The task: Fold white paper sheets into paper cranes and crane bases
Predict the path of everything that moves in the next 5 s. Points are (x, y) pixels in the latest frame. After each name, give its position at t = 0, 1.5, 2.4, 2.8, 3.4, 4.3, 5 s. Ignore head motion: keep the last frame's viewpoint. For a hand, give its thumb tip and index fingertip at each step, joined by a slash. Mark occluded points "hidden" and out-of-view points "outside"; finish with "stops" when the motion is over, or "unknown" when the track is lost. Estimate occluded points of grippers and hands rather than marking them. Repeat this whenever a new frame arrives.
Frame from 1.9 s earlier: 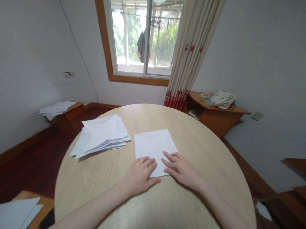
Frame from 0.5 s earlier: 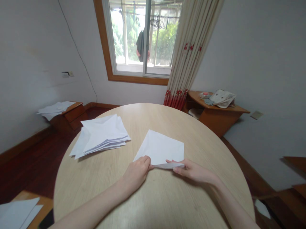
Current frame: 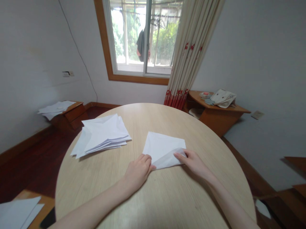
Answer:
white paper sheet: (164, 151) (161, 153) (161, 159) (160, 159) (159, 159) (156, 158) (152, 153)
left hand: (153, 166)/(151, 167) (157, 172)/(155, 174) (160, 184)/(168, 174) (163, 187)/(168, 174) (165, 190)/(167, 175) (163, 184)/(163, 172) (156, 171)/(158, 167)
right hand: (174, 153)/(176, 159) (178, 148)/(174, 144) (169, 161)/(167, 163) (168, 161)/(167, 163) (168, 160)/(166, 163) (165, 158)/(161, 156) (167, 159)/(171, 166)

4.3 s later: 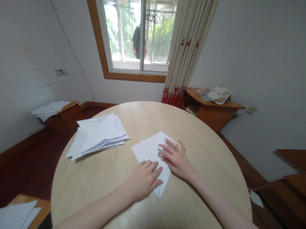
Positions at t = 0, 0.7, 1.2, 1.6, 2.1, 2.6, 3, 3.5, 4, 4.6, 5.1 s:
white paper sheet: (154, 156) (150, 152) stops
left hand: (162, 182)/(162, 170) (155, 170)/(157, 166) (153, 169)/(158, 165) stops
right hand: (163, 156)/(159, 155) (166, 157)/(170, 164) (165, 160)/(168, 167) (165, 165)/(169, 172) (165, 171)/(170, 178) (164, 178)/(169, 186) (165, 187)/(170, 195) (165, 190)/(172, 196) (164, 168)/(159, 171) (167, 191)/(154, 180) (168, 192)/(156, 179)

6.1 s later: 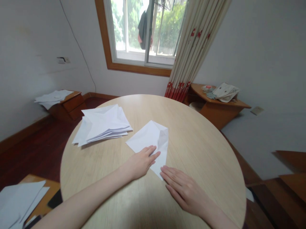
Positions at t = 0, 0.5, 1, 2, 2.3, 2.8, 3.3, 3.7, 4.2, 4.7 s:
right hand: (170, 186)/(159, 175) (171, 185)/(158, 176) (170, 186)/(159, 176) (167, 187)/(161, 183) (168, 153)/(173, 159) (167, 153)/(171, 158) (166, 166)/(170, 173) (166, 176)/(171, 184) (167, 183)/(174, 191) (167, 155)/(166, 160)

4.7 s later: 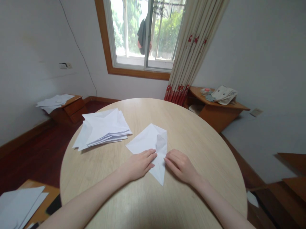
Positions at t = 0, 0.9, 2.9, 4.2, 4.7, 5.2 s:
white paper sheet: (151, 148) (155, 149) (145, 154) (141, 164) (141, 161) (141, 163)
left hand: (154, 165)/(158, 157) (156, 178)/(156, 154) (149, 181)/(151, 183) (140, 182)/(142, 185) (138, 170)/(136, 181) (133, 174)/(129, 184)
right hand: (166, 159)/(165, 164) (168, 154)/(165, 154) (167, 168)/(168, 170) (162, 162)/(166, 168) stops

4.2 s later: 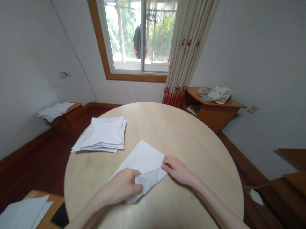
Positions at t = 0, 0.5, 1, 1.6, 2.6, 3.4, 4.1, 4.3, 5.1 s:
white paper sheet: (141, 169) (140, 165) (141, 168) (138, 179) (139, 188) stops
left hand: (140, 186)/(143, 189) (138, 175)/(137, 186) (133, 179)/(130, 189) (155, 175)/(150, 174) (155, 188)/(149, 188) (154, 178)/(150, 185) (154, 178)/(150, 181) stops
right hand: (161, 165)/(165, 171) (161, 164)/(165, 170) (161, 165)/(164, 172) (160, 174)/(162, 176) (160, 176)/(163, 179) (160, 175)/(161, 178) (168, 171)/(163, 170) (168, 188)/(161, 182) (169, 189)/(166, 171)

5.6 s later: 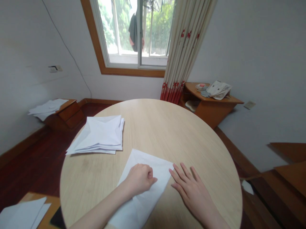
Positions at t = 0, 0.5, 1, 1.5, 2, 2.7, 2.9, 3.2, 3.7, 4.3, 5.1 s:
right hand: (173, 183)/(168, 170) (172, 184)/(169, 169) (170, 196)/(164, 174) (163, 210)/(163, 178) (169, 222)/(159, 184) (164, 203)/(157, 180) (162, 201)/(158, 180) (162, 203)/(158, 182) (167, 198)/(159, 181) (177, 180)/(169, 171) (178, 184)/(174, 169)

